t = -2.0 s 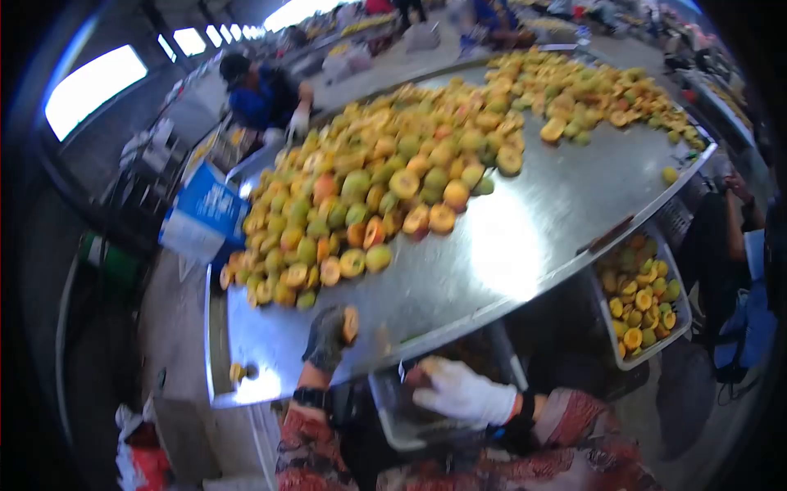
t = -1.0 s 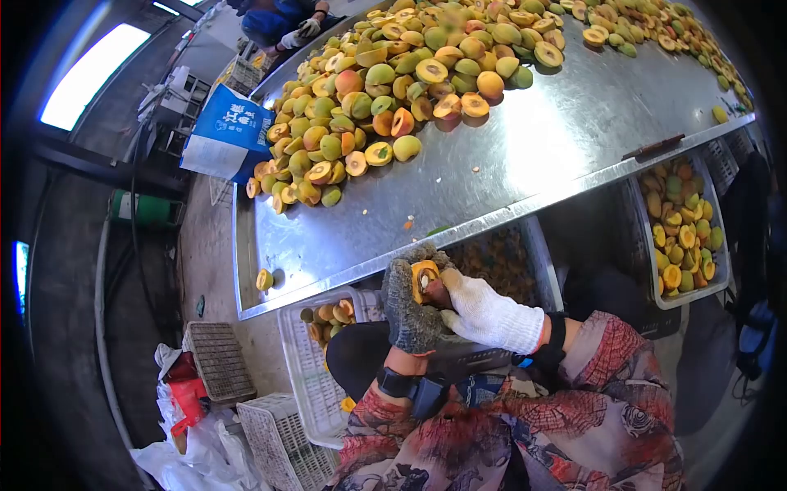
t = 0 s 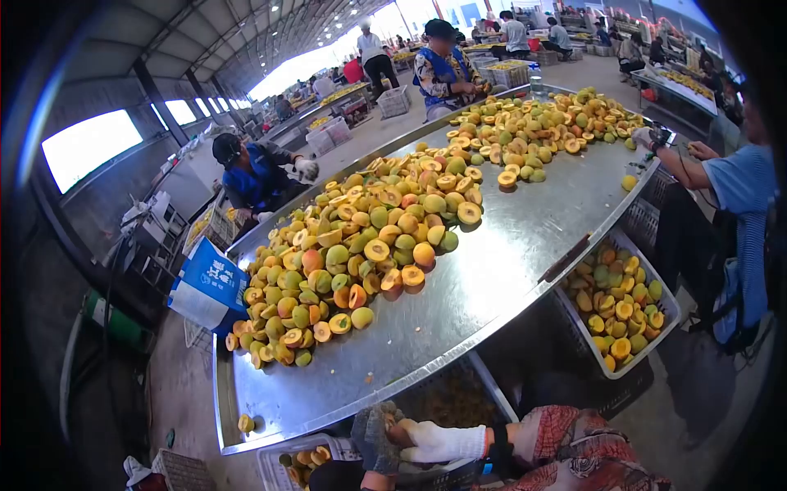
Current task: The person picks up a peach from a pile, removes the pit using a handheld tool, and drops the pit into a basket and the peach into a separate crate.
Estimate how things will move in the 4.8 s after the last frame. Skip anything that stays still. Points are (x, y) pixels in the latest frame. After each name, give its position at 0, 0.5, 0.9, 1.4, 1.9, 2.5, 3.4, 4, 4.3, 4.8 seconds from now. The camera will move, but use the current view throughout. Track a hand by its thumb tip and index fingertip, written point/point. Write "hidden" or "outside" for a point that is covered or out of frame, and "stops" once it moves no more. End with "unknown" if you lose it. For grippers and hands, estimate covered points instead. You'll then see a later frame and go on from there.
pitting tool with reddish-brown handle: (398, 435) (401, 439) (403, 447) (402, 443) (405, 447) (404, 451) (406, 455) stops
orange peach half: (390, 423) (392, 426) (392, 425) (392, 423) (395, 429) (399, 435) hidden hidden (404, 443) (399, 439)
left hand: (375, 412)/(387, 411) (380, 419)/(391, 415) (387, 424)/(397, 420) (377, 409)/(398, 413) (389, 418)/(402, 421) (398, 433)/(404, 427) (401, 442)/(410, 428) (403, 444)/(408, 430) (403, 439)/(409, 430) (399, 444)/(404, 431)
right hand: (401, 450)/(399, 434) (401, 458)/(397, 442) (401, 472)/(404, 467) (399, 465)/(399, 457) (406, 467)/(403, 451) (404, 473)/(406, 467) (405, 475)/(403, 466) (406, 476)/(414, 479) (402, 475)/(405, 469) (403, 478)/(412, 482)

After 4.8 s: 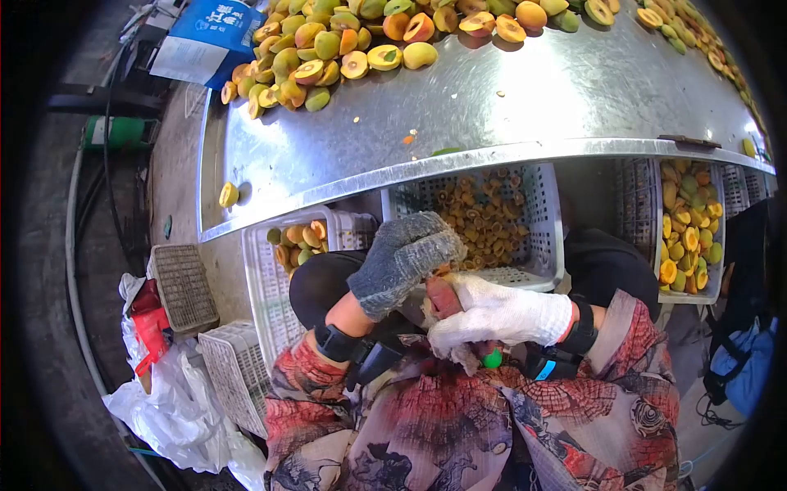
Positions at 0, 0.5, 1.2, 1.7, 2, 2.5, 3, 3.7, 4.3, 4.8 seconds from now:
pitting tool with reddish-brown handle: (443, 296) (433, 275) (451, 282) (458, 265) (437, 261) (423, 269) (445, 244) (449, 237) (480, 186) (492, 189)
orange peach half: (437, 252) (432, 245) (446, 247) (442, 227) (421, 219) (396, 231) hidden hidden hidden hidden
red-blushed peach half: hidden hidden hidden hidden hidden hidden hidden (311, 73) (397, 127) (455, 180)
left hand: (440, 266)/(456, 245) (440, 244)/(441, 229) (455, 251)/(460, 230) (412, 200)/(436, 196) (384, 189)/(417, 186) (361, 202)/(387, 200) (265, 227)/(264, 216) (325, 78)/(303, 70) (401, 163)/(383, 95) (453, 211)/(445, 154)
right hand: (440, 341)/(445, 342) (432, 304)/(432, 277) (448, 327)/(442, 321) (459, 311)/(448, 306) (456, 272)/(455, 252) (442, 263)/(445, 255) (463, 245)/(471, 239) (468, 242)/(469, 234) (470, 210)/(478, 189) (465, 207)/(459, 180)

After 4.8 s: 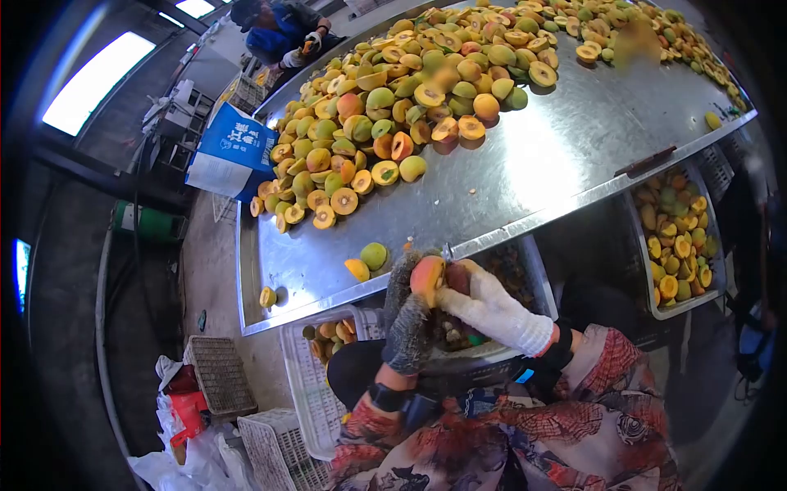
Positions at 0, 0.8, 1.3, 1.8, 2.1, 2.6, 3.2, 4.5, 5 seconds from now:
pitting tool with reddish-brown handle: (456, 277) (442, 298) (441, 294) (442, 303) (434, 313) (434, 323) (430, 330) (419, 347) (434, 349)
red-blushed peach half: (427, 277) (434, 312) (429, 309) (407, 297) (412, 304) (420, 313) (414, 319) (405, 324) (407, 329)
left hand: (425, 299)/(420, 260) (433, 301)/(440, 276) (437, 294)/(433, 275) (370, 291)/(398, 269) (387, 296)/(405, 274) (401, 311)/(411, 286) (402, 317)/(404, 296) (401, 333)/(403, 314) (409, 329)/(418, 308)
right hand: (437, 294)/(434, 275) (455, 299)/(443, 283) (454, 306)/(440, 287) (438, 329)/(442, 298) (442, 335)/(445, 310) (444, 344)/(444, 320) (436, 354)/(435, 330) (428, 374)/(402, 343) (440, 399)/(425, 384)

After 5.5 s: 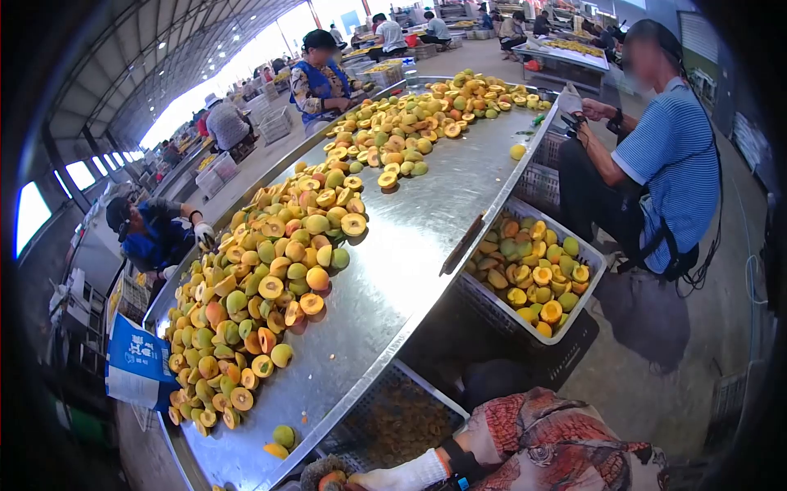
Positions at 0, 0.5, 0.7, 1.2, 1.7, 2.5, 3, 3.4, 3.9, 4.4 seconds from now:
pitting tool with reddish-brown handle: (350, 486) hidden hidden hidden (357, 483) (351, 477) (346, 457) (335, 452) (360, 458) (354, 456)
red-blushed peach half: (332, 481) (327, 478) (332, 478) (336, 479) (329, 475) (327, 468) (326, 450) (324, 448) outside hidden
left hand: (329, 480)/(329, 463) (343, 483)/(335, 472) (339, 482)/(330, 468) (332, 479)/(335, 463) (331, 473)/(338, 454) (327, 463)/(328, 448) (316, 450)/(318, 438) (298, 447)/(311, 434) outside (282, 456)/(268, 437)
right hand: outside outside outside outside outside outside (362, 468)/(347, 452) (349, 443)/(347, 437) (371, 450)/(368, 447) (364, 450)/(363, 447)

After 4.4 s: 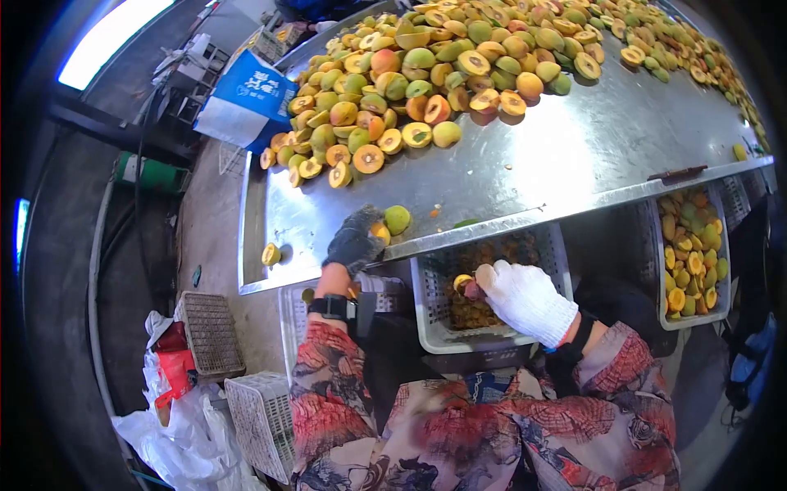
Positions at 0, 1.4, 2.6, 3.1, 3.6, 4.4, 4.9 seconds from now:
pitting tool with reddish-brown handle: (472, 290) (481, 279) (465, 292) (462, 296) (464, 319) (468, 327) (460, 316)
yellow peach half: (380, 233) (432, 276) (464, 278) (465, 278) (462, 292) (455, 287) (464, 286)
left hand: (378, 243)/(377, 214) (433, 265)/(431, 253) (438, 271)/(451, 255) (443, 274)/(451, 261) (453, 292)/(460, 275) (467, 296)/(474, 288) (456, 273)/(469, 265)
right hand: (490, 289)/(490, 286) (499, 288)/(496, 278) (473, 315)/(479, 290) (468, 322)/(467, 293) (462, 347)/(465, 324) (472, 358)/(461, 356) (466, 342)/(461, 328)

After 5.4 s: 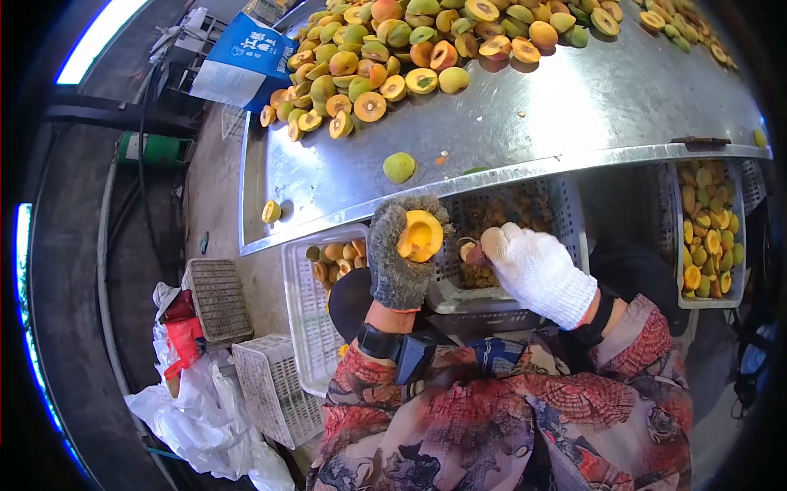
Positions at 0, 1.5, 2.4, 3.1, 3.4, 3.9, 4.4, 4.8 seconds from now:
pitting tool with reddish-brown handle: (476, 255) (482, 248) (474, 232) (502, 202) (505, 203) (476, 236) (472, 247) (471, 253)
green peach half: (398, 167) (398, 167) (447, 212) (469, 215) (452, 225) (457, 226) (453, 234) (459, 238)
left hand: (392, 214)/(413, 200) (363, 200)/(342, 181) (413, 190)/(446, 181) (444, 206)/(464, 188) (422, 208)/(442, 192) (423, 212)/(454, 196) (425, 215)/(453, 201) (439, 222)/(460, 205)
right hand: (497, 265)/(495, 253) (504, 249)/(499, 245) (482, 258)/(487, 229) (485, 228)/(486, 202) (493, 233)/(498, 201) (485, 263)/(490, 236) (483, 274)/(487, 242) (481, 274)/(483, 249)

